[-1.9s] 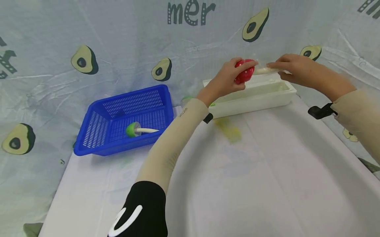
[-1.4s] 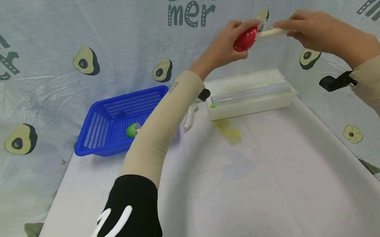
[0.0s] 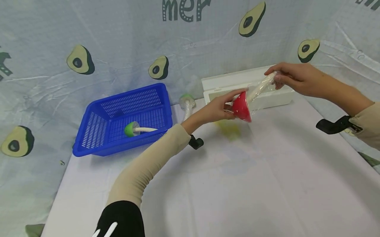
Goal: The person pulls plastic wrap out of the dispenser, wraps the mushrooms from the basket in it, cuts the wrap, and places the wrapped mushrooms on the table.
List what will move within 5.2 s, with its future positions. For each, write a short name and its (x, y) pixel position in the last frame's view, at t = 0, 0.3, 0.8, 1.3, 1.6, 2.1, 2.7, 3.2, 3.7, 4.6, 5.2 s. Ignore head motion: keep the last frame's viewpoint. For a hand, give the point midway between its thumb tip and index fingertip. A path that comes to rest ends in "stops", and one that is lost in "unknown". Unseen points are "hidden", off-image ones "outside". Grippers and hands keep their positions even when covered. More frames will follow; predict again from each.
red-capped toy mushroom: (249, 100) (248, 102) (247, 116) (248, 113) (248, 118) (246, 119) (243, 119) (244, 103) (246, 78) (252, 72) (253, 80)
clear plastic wrap sheet: (259, 93) (258, 95) (259, 110) (260, 117) (259, 120) (257, 118) (251, 118) (252, 103) (257, 79) (261, 73) (260, 80)
left hand: (240, 105) (238, 103) (235, 112) (237, 114) (242, 120) (242, 122) (238, 118) (237, 102) (236, 88) (232, 89) (233, 82)
right hand: (268, 77) (269, 80) (266, 103) (267, 109) (265, 117) (268, 120) (258, 117) (257, 101) (266, 73) (272, 63) (270, 70)

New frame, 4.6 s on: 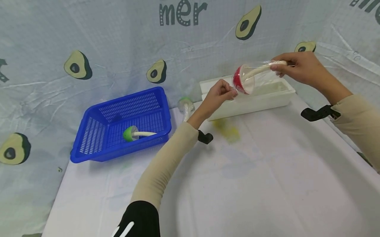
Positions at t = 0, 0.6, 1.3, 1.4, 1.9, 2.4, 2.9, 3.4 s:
red-capped toy mushroom: (249, 75) (250, 83) (248, 83) (248, 85) (245, 96) (244, 97) (243, 83) (243, 48)
clear plastic wrap sheet: (258, 76) (257, 82) (258, 82) (258, 83) (255, 95) (253, 96) (252, 84) (253, 50)
left hand: (230, 92) (231, 84) (235, 89) (234, 90) (235, 95) (235, 95) (232, 81) (231, 50)
right hand: (269, 66) (267, 72) (267, 74) (265, 77) (262, 89) (256, 95) (255, 81) (257, 41)

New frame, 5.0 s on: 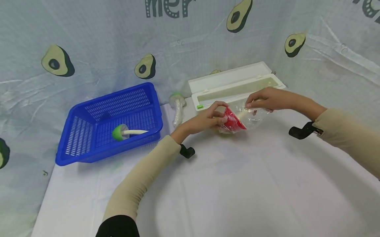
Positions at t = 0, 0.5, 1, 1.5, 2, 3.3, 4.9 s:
left hand: (225, 112) (226, 118) (233, 120) (236, 120) (205, 101) (204, 101) (201, 103)
right hand: (245, 108) (246, 115) (264, 116) (261, 122) (250, 107) (202, 95) (251, 94)

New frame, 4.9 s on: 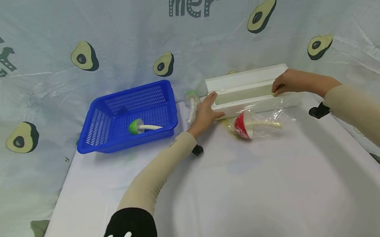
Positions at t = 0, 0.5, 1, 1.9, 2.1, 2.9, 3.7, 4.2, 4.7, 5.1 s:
clear plastic wrap sheet: (263, 120) (263, 120) (263, 120) (263, 120) (263, 120) (250, 124) (250, 126) (250, 126) (253, 127) (256, 127)
left hand: (217, 103) (218, 104) (218, 104) (221, 108) (224, 109) (224, 113) (233, 117) (242, 121) (248, 127) (239, 119)

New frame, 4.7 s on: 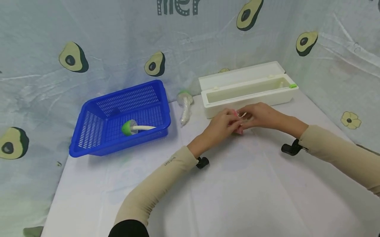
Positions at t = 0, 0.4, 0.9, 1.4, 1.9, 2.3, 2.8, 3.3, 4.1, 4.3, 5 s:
red-capped toy mushroom: (240, 122) (238, 121) (242, 121) (247, 121) (248, 119) (257, 125) (255, 129) (247, 126) (247, 130) (247, 131) (244, 123)
clear plastic wrap sheet: (242, 122) (246, 122) (250, 122) (257, 123) (254, 121) (267, 119) (266, 120) (255, 123) (255, 132) (255, 134) (254, 119)
left hand: (239, 124) (231, 115) (237, 115) (244, 118) (247, 115) (255, 125) (253, 130) (247, 123) (251, 127) (252, 128) (248, 115)
right hand: (236, 122) (240, 110) (245, 112) (268, 118) (262, 110) (274, 108) (276, 104) (261, 124) (258, 143) (259, 144) (266, 126)

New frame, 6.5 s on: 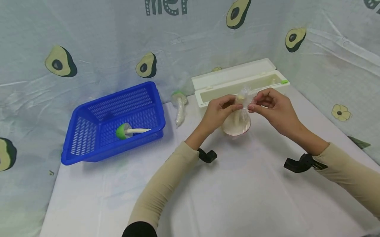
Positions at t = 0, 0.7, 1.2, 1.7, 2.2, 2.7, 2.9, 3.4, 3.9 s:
clear plastic wrap sheet: (240, 111) (239, 112) (235, 115) (235, 118) (238, 118) (241, 119) (241, 117) (243, 116) (244, 109)
left hand: (240, 106) (237, 106) (238, 106) (240, 108) (244, 111) (241, 120) (240, 118) (241, 116) (242, 111)
right hand: (250, 105) (244, 106) (237, 107) (235, 105) (240, 108) (243, 110) (241, 108) (244, 107) (246, 107)

